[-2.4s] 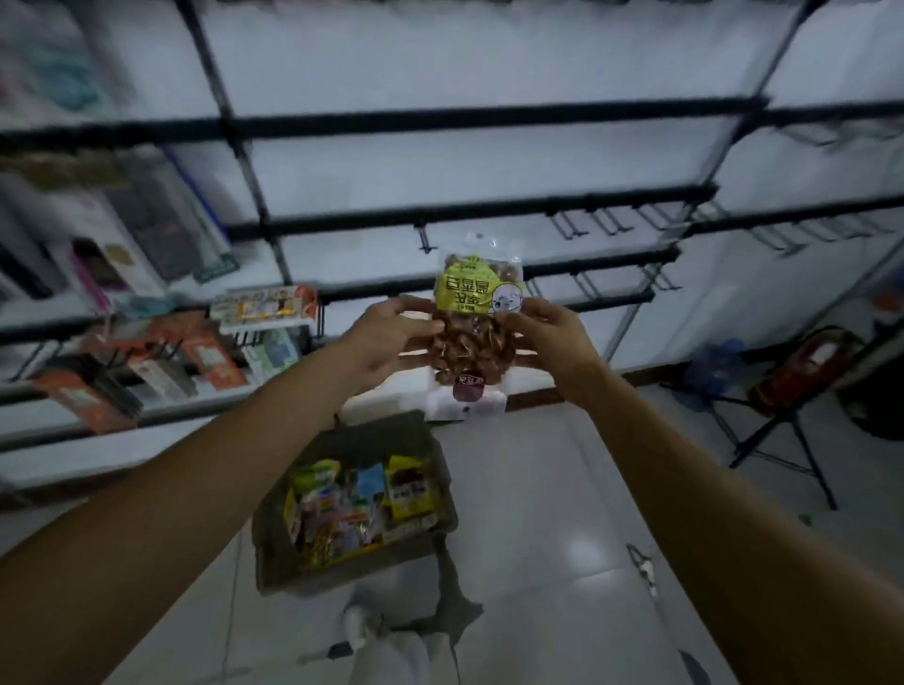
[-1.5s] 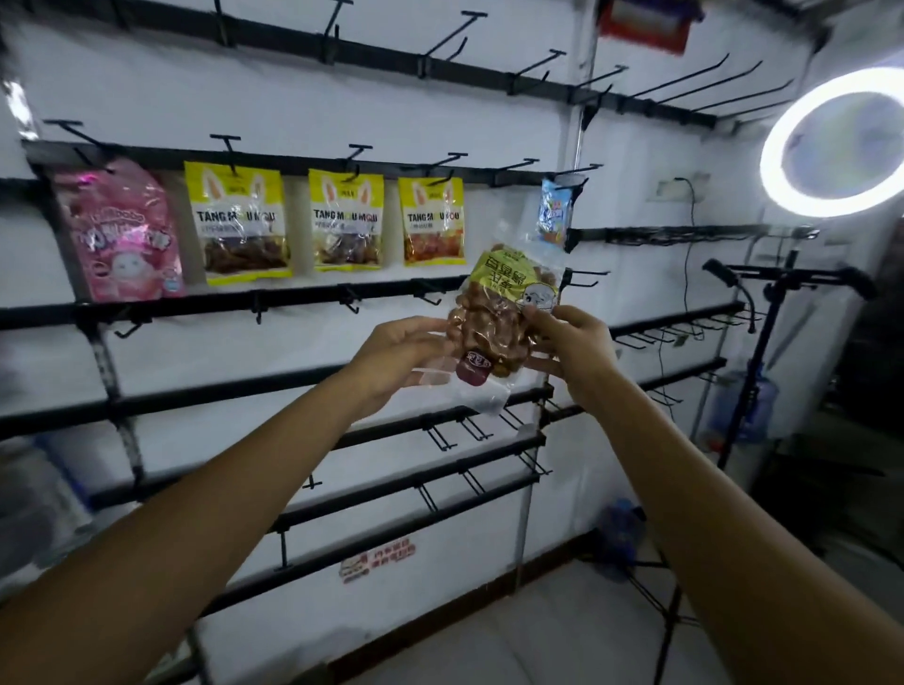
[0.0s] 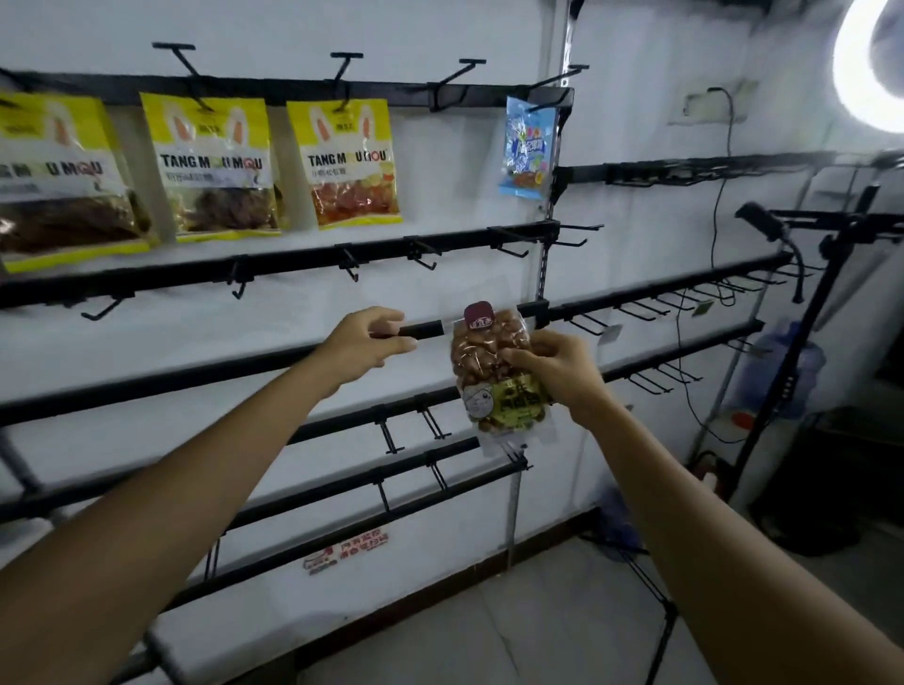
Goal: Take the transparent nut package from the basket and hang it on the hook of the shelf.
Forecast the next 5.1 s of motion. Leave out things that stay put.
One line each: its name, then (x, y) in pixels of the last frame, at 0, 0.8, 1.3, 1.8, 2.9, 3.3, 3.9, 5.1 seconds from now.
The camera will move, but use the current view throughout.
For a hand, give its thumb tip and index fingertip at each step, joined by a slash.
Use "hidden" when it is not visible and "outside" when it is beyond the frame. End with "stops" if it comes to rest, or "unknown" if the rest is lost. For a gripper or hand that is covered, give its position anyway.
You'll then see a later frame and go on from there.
clear bag of brown nuts with maroon logo: (497, 371) (517, 351) (567, 328) (588, 296) (562, 286) (549, 285) (552, 284) hidden
left hand: (416, 340)/(407, 320) (495, 329)/(492, 320) (547, 302)/(546, 295) (572, 258)/(572, 256) (541, 255)/(541, 253) (527, 255)/(526, 253) (525, 330)/(523, 323) outside
right hand: (503, 353)/(510, 351) (553, 297)/(547, 301) (597, 277)/(595, 280) (602, 254)/(602, 259) (567, 245)/(567, 252) (556, 247)/(557, 253) (554, 322)/(552, 319) outside

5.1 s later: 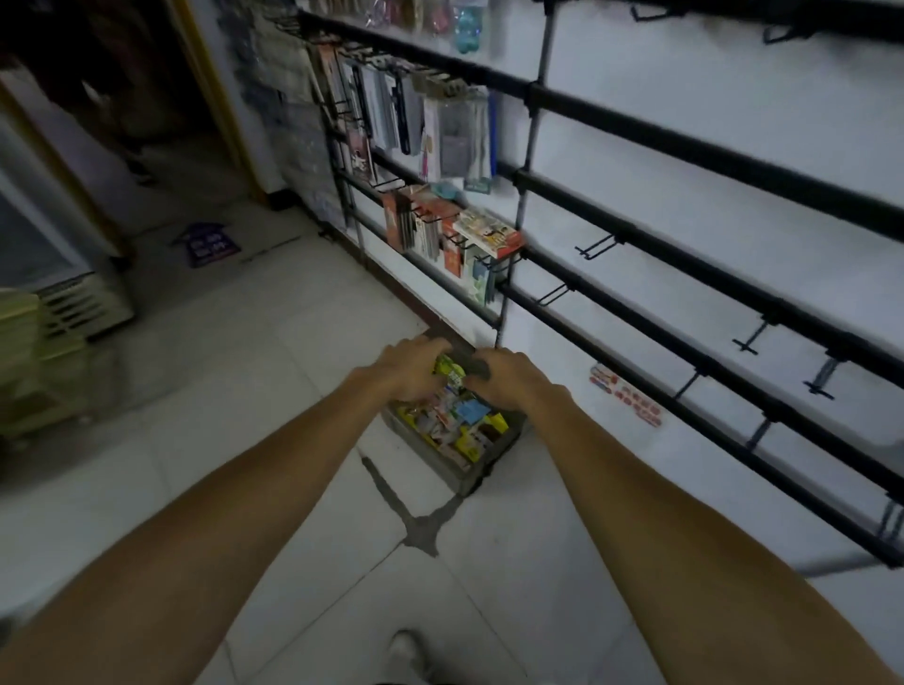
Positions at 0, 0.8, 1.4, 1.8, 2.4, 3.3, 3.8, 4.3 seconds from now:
clear bag of multicolored nuts with pink logo: hidden (411, 393) (411, 393) (411, 393) (417, 400) (421, 335) (383, 210) (354, 75)
left hand: (447, 380)/(452, 354) (400, 319)/(405, 311) (393, 350)/(399, 348) (411, 393)/(415, 389) (411, 397)/(414, 397) (411, 338)/(416, 340) (369, 216)/(368, 212) (334, 83)/(330, 75)
right hand: (463, 381)/(474, 367) (423, 320)/(430, 320) (415, 351)/(423, 353) (424, 401)/(431, 402) (416, 403)/(419, 408) (432, 336)/(435, 336) (395, 209)/(399, 208) (371, 65)/(381, 58)

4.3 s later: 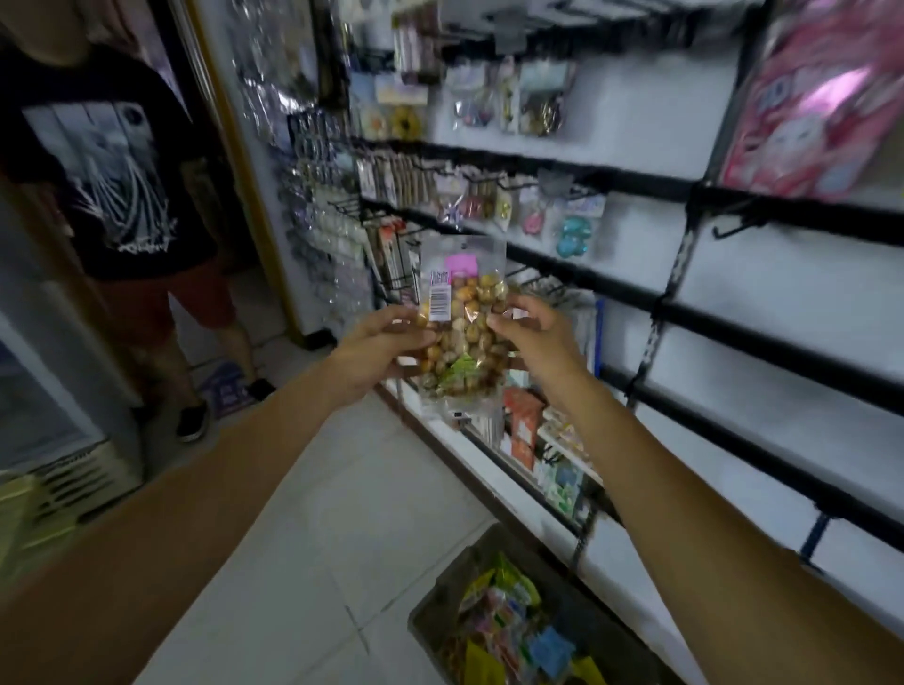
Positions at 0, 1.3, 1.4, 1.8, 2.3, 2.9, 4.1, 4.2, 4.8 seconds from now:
clear bag of multicolored nuts with pink logo: (462, 328) outside outside outside outside hidden hidden hidden hidden
left hand: (434, 339)/(428, 327) outside outside outside unknown
right hand: (486, 315)/(496, 302) outside outside outside unknown

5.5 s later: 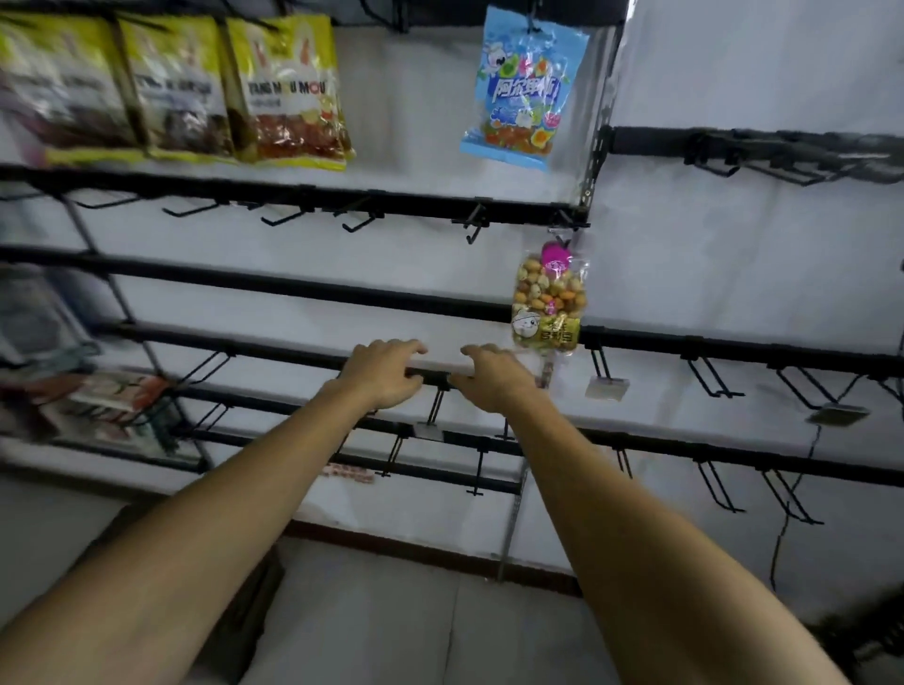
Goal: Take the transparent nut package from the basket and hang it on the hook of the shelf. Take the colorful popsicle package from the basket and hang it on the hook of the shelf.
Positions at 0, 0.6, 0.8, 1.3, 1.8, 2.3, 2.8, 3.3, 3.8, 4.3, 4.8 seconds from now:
yellow Tang Mou Mou gummy bag: hidden (136, 630) (136, 630) (136, 630) (136, 630) (136, 630) (142, 625) (152, 604) (147, 574) (100, 557) (61, 488)
left hand: (423, 373)/(426, 343) (102, 452)/(102, 408) (12, 491)/(17, 448) (3, 529)/(14, 502) (21, 520)/(38, 501) (51, 596)/(68, 578) (127, 640)/(136, 621) (130, 626)/(134, 615) (131, 594)/(138, 588) (80, 572)/(88, 568) (36, 511)/(43, 504)
right hand: (452, 374)/(465, 346) (105, 453)/(134, 405) (24, 488)/(68, 441) (30, 514)/(63, 492) (35, 509)/(50, 504) (95, 570)/(113, 559) (144, 638)/(160, 632) (154, 614)/(163, 615) (156, 577)/(156, 574) (123, 555)/(124, 549) (88, 491)/(87, 482)

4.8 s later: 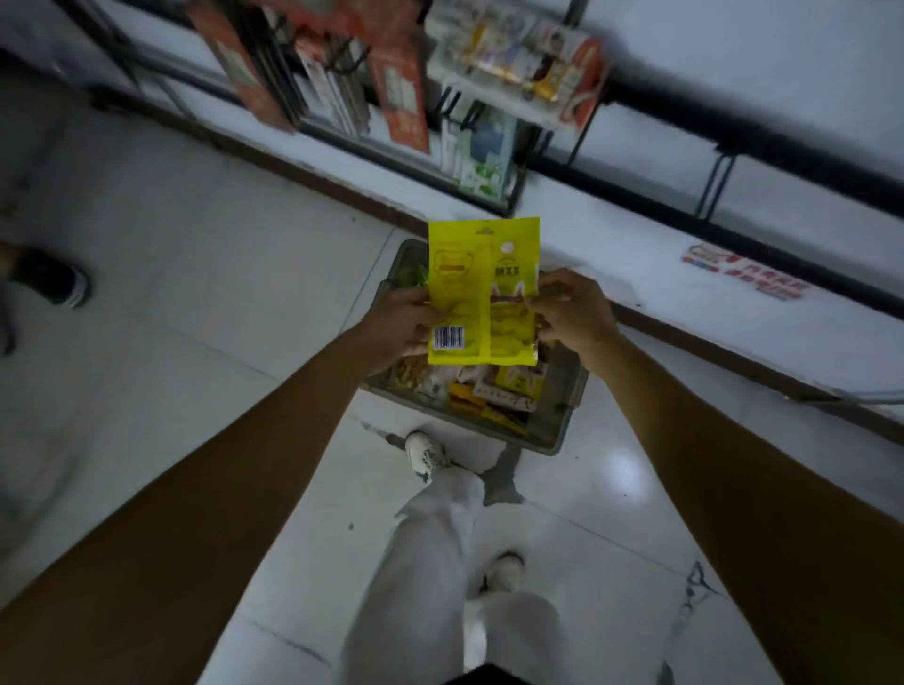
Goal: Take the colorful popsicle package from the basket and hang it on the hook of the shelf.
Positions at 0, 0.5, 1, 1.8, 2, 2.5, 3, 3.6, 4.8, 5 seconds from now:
yellow Tang Mou Mou gummy bag: (483, 291) outside hidden hidden hidden hidden hidden hidden hidden hidden
left hand: (446, 317)/(452, 308) (715, 341)/(738, 283) unknown
right hand: (521, 301)/(528, 291) outside unknown

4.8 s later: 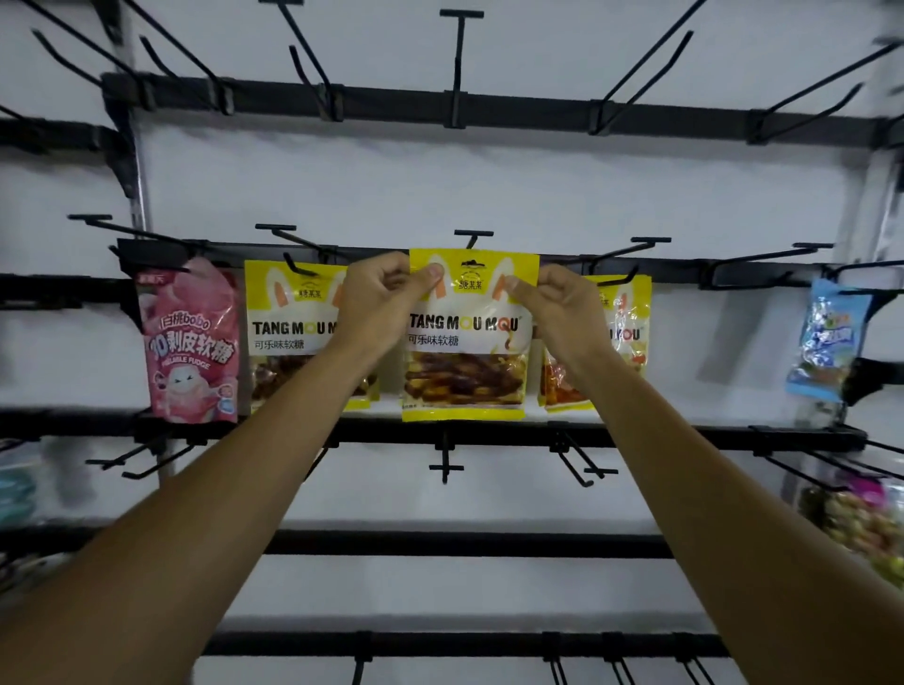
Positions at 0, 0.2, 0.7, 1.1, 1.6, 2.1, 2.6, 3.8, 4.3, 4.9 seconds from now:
left hand: (438, 264)/(426, 287) (441, 260)/(436, 286) (438, 261)/(428, 293) (440, 267)/(426, 298) (463, 264)/(447, 291) (436, 292)/(426, 298) (425, 354)/(420, 358) outside outside outside
right hand: (499, 267)/(528, 304) (494, 266)/(521, 296) (492, 266)/(536, 295) (495, 260)/(522, 295) (494, 257)/(511, 289) (495, 289)/(522, 311) (498, 382)/(509, 372) outside outside outside

